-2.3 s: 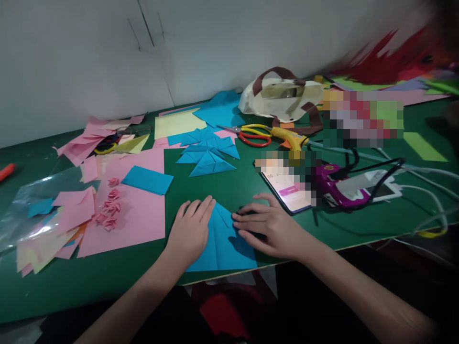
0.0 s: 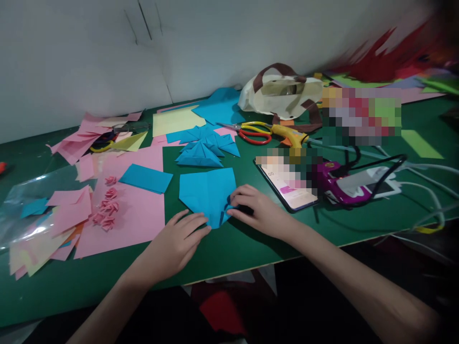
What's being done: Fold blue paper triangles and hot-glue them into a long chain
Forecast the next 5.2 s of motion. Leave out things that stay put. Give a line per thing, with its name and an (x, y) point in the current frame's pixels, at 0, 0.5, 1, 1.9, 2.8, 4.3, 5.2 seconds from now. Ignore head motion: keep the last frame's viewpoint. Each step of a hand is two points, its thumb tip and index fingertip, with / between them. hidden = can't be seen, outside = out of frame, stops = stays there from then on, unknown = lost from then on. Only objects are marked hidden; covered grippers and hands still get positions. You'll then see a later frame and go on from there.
blue origami paper sheet with folded corners: (209, 196) (208, 196) (207, 195) (208, 196) (207, 195) (213, 198) (213, 208)
left hand: (196, 237)/(212, 231) (195, 242)/(217, 230) (192, 245)/(215, 227) (194, 248)/(217, 225) (193, 247)/(214, 229) (198, 247)/(220, 233) (233, 274)/(234, 250)
right hand: (230, 212)/(232, 214) (230, 207)/(234, 213) (231, 204)/(235, 213) (229, 205)/(236, 211) (229, 209)/(226, 204) (216, 219)/(223, 206) (229, 194)/(233, 177)

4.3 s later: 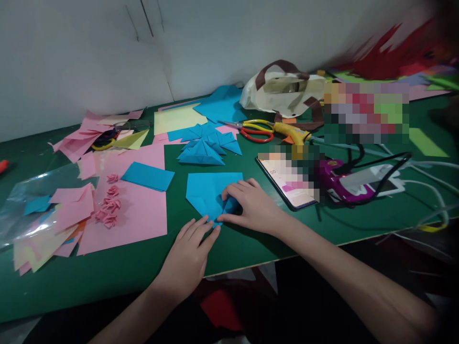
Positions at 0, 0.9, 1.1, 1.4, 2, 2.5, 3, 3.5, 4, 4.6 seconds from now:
blue origami paper sheet with folded corners: (214, 196) (214, 206) (215, 205) (214, 206) (215, 203) (213, 211) stops
left hand: (200, 244)/(221, 230) (235, 271)/(235, 247) (237, 271)/(238, 245) (241, 272)/(245, 235) (248, 282)/(254, 233) (240, 253)/(244, 226) (232, 239)/(238, 223) stops
right hand: (218, 217)/(225, 204) (230, 192)/(235, 175) (234, 191)/(232, 176) (238, 191)/(230, 177) (239, 195)/(238, 171) (239, 198)/(228, 195) (234, 210)/(220, 205) (229, 204)/(214, 196) (233, 208)/(219, 192) (234, 204)/(225, 199)

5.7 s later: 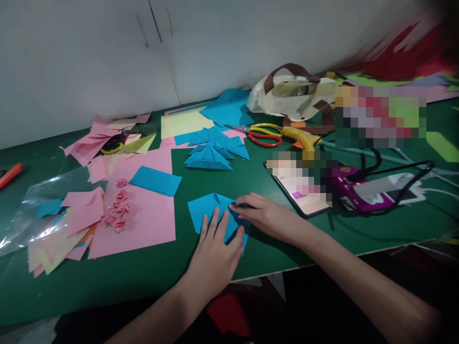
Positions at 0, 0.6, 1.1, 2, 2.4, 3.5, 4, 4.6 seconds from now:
blue origami paper sheet with folded corners: (219, 219) (218, 220) (217, 219) (217, 219) (220, 218) (221, 224) (220, 230) (223, 234)
left hand: (241, 247)/(244, 228) (241, 248)/(244, 229) (241, 248)/(244, 228) (241, 248)/(244, 229) (240, 248)/(245, 228) (234, 254)/(242, 239) (234, 248)/(231, 247) (237, 255)/(224, 216)
right hand: (241, 216)/(229, 211) (242, 218)/(227, 212) (239, 217)/(224, 206) (233, 207)/(220, 196) (257, 213)/(243, 205) (243, 207)/(236, 193) (237, 206)/(233, 201) (240, 214)/(223, 211)

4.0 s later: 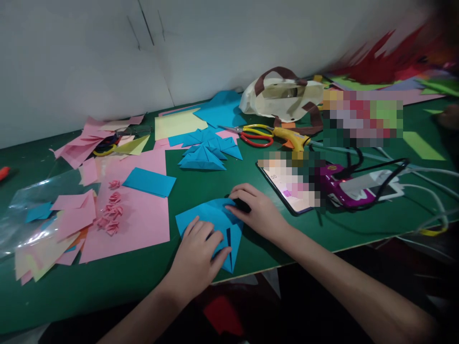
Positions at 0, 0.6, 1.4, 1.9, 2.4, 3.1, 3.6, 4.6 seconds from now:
left hand: (228, 248)/(224, 246) (231, 254)/(217, 216) (231, 257)/(219, 215) (232, 255)/(217, 207) (232, 255)/(216, 206) (232, 255)/(222, 207) (231, 257)/(225, 211) (231, 256)/(226, 211)
right hand: (230, 206)/(226, 201) (233, 213)/(217, 211) (236, 217)/(217, 214) (236, 216)/(219, 213) (238, 214)/(220, 210) (238, 217)/(220, 212) (241, 215)/(224, 212) (236, 213)/(238, 211)

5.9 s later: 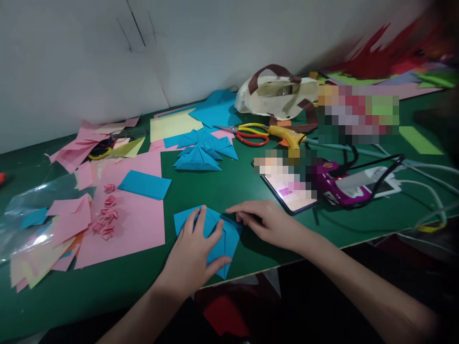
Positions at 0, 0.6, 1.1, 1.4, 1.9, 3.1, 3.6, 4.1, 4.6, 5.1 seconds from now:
blue origami paper sheet with folded corners: (212, 237) (222, 231) (221, 227) (221, 229) (222, 227) (222, 230) (214, 211) (212, 207) stops
left hand: (227, 258)/(222, 224) (210, 232)/(206, 216) (200, 228)/(206, 220) (204, 237)/(212, 216) (208, 250)/(212, 215) (221, 259)/(215, 245) (209, 238)/(213, 236) (201, 241)/(213, 236) (197, 255)/(214, 238) (196, 258)/(214, 240)
right hand: (241, 216)/(226, 213) (228, 251)/(220, 232) (232, 243)/(229, 227) (242, 275)/(234, 242) (235, 273)/(230, 248) (224, 244)/(225, 228) (230, 227)/(239, 230) (226, 212)/(232, 217) stops

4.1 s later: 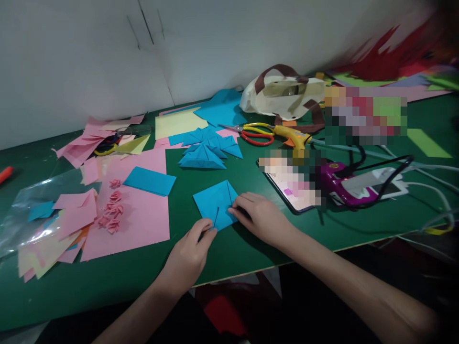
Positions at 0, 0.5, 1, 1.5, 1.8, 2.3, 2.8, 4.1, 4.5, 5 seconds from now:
left hand: (206, 237)/(218, 233) (201, 251)/(218, 234) (201, 253)/(218, 236) (207, 254)/(218, 236) (232, 255)/(222, 228) (236, 265)/(223, 231) (233, 263)/(219, 235) (209, 232)/(219, 226) (229, 251)/(223, 229) (232, 267)/(224, 232)
right hand: (230, 210)/(236, 214) (231, 208)/(236, 214) (231, 208)/(236, 214) (231, 208)/(236, 214) (228, 211)/(235, 214) (236, 216)/(239, 205) (241, 209)/(233, 207) (237, 219)/(243, 228) (237, 219)/(242, 227) (237, 220)/(239, 229)

